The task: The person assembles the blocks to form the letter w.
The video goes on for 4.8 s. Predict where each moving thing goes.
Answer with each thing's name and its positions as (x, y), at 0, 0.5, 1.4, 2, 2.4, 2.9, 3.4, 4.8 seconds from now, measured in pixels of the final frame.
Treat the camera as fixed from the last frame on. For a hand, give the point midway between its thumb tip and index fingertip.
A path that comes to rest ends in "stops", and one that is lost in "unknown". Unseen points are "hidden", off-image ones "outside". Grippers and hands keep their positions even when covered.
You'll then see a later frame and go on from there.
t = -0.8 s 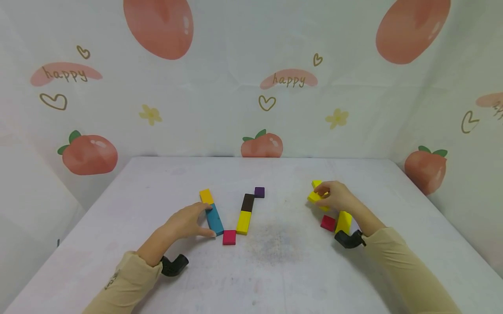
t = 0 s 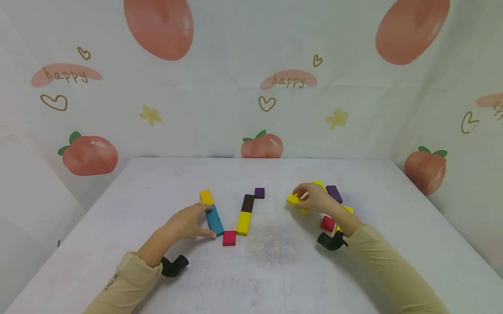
yellow rectangular block: (295, 201) (283, 202) (276, 203) (273, 203) stops
right hand: (293, 202) (280, 203) (272, 200) (269, 200) (268, 200) (267, 199) (270, 202) (270, 205)

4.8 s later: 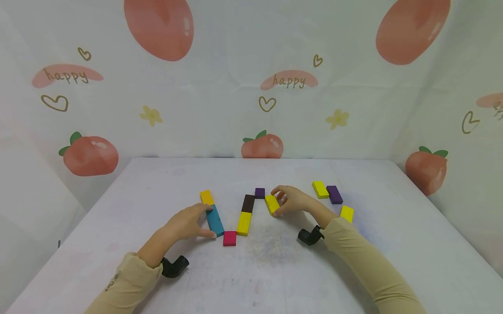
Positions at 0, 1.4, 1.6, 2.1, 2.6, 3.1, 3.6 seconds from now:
yellow rectangular block: (321, 189) (321, 189) (321, 189) (319, 188) (319, 188) (311, 190) (304, 195)
right hand: (271, 205) (315, 187) (315, 187) (315, 189) (315, 189) (308, 191) (300, 196)

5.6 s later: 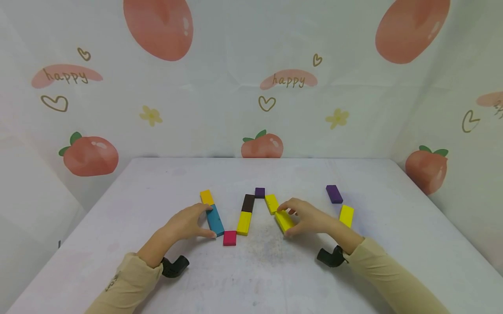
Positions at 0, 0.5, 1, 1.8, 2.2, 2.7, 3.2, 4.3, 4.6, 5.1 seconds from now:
red square block: (328, 221) (328, 221) (328, 221) (328, 221) (328, 221) (328, 221) (328, 221) (325, 223) (325, 223) (316, 223)
right hand: (279, 224) (275, 224) (276, 221) (276, 221) (275, 221) (281, 215) (303, 209) (320, 224) (319, 225) (311, 226)

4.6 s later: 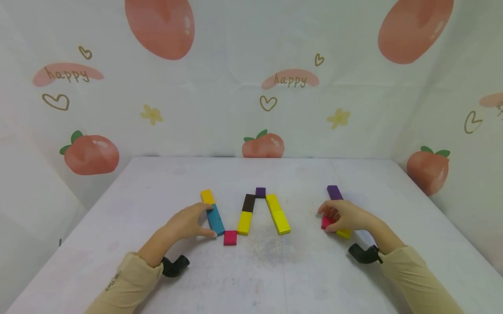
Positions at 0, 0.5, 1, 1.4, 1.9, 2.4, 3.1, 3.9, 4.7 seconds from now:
red square block: (326, 223) (318, 224) (311, 227) (305, 230) (300, 234) stops
right hand: (320, 225) (312, 226) (306, 230) (302, 233) (297, 237) (293, 238) (292, 239) (292, 238) (318, 217)

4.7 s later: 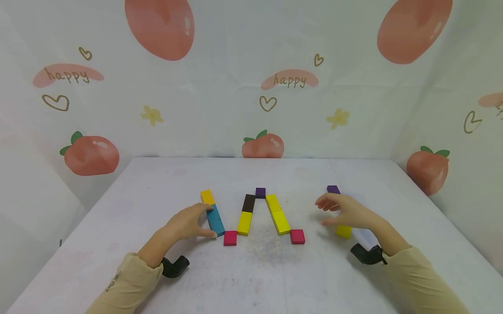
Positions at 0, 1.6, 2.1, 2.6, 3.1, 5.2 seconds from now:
long yellow block: (344, 230) (345, 220) (341, 219) (335, 217) (330, 217) (310, 217)
right hand: (318, 217) (334, 220) (331, 219) (326, 218) (320, 219) (300, 219)

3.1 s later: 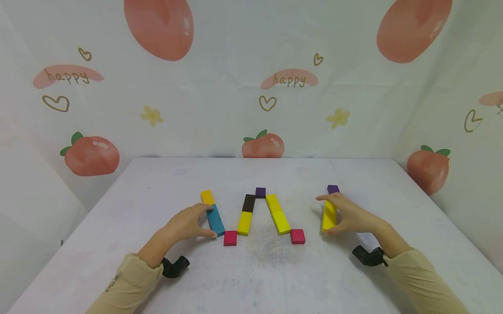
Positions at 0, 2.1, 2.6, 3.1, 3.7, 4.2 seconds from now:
long yellow block: (329, 216) (309, 216) stops
right hand: (320, 218) (300, 219) (302, 218) (305, 219) stops

